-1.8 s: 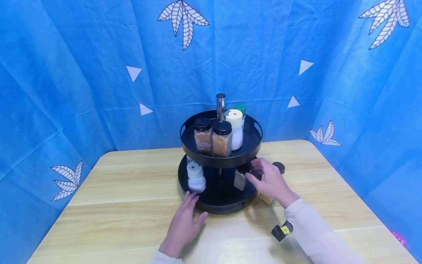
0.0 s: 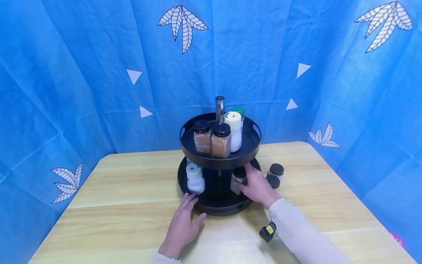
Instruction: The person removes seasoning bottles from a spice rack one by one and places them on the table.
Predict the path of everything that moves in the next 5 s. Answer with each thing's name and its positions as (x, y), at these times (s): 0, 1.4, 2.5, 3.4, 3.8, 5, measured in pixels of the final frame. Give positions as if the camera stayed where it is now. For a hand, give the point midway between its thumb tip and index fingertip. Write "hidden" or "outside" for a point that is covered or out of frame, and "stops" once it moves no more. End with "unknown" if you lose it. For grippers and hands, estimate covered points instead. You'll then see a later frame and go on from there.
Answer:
black-lidded glass jar of grey-brown spice: (238, 181) (238, 181) (243, 180) (247, 177) (251, 175) (257, 171)
right hand: (234, 171) (235, 171) (241, 174) (246, 170) (250, 168) (258, 163)

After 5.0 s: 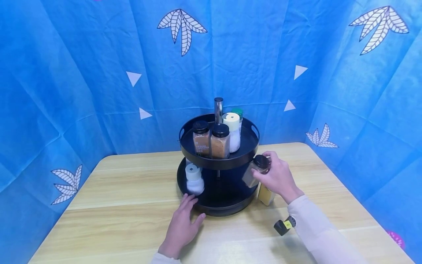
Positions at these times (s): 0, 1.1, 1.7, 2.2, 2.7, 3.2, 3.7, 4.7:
black-lidded glass jar of grey-brown spice: (256, 171) (262, 166) (265, 162) (270, 160) (276, 160) (282, 162) (289, 164) (293, 172)
right hand: (256, 163) (264, 158) (268, 154) (273, 153) (278, 152) (285, 152) (292, 155) (296, 164)

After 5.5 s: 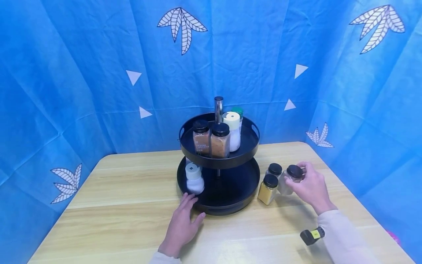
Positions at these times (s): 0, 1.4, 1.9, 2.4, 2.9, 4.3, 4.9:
black-lidded glass jar of grey-brown spice: (290, 180) (285, 187) stops
right hand: (291, 173) (285, 179) (283, 180) (283, 180) (282, 179) (218, 206) (222, 206)

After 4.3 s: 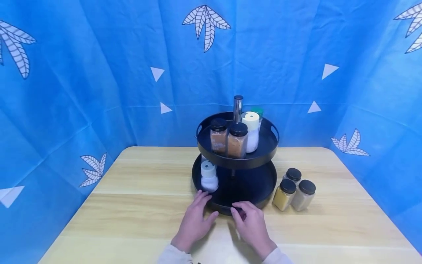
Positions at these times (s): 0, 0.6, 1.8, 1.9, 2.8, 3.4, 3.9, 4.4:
left hand: (212, 205) (208, 189) (214, 175) (214, 175) (213, 173) (212, 171) (210, 168) (210, 166)
right hand: (230, 208) (235, 210) (240, 210) stops

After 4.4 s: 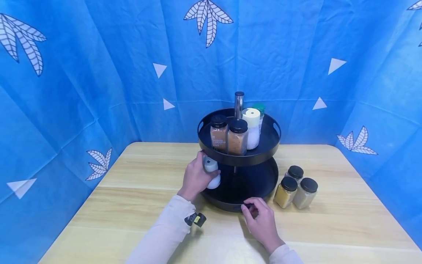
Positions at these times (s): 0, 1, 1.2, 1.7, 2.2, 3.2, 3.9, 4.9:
white shaker with pale blue cap: (212, 172) (209, 171) (209, 171) (208, 172) (206, 171) (203, 168) (200, 167) (194, 167)
left hand: (210, 163) (208, 162) (207, 162) (206, 163) (205, 163) (201, 159) (198, 158) (191, 158)

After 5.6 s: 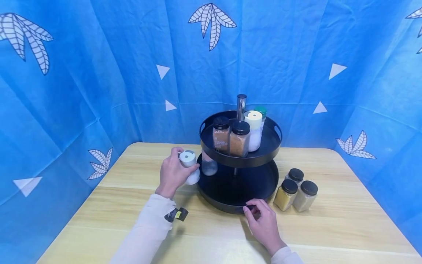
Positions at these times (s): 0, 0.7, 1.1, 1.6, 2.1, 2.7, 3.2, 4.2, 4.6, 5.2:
white shaker with pale blue cap: (190, 167) (184, 168) (182, 169) (182, 171) (182, 173) (184, 174) (184, 174) (184, 176) stops
left hand: (187, 159) (181, 159) (179, 160) (179, 162) (180, 164) (182, 165) (182, 166) (183, 166) (187, 156) (189, 153)
right hand: (243, 208) (243, 208) (243, 208) (243, 208) (244, 208) (244, 208) (244, 207) (245, 207) (247, 207) (254, 201)

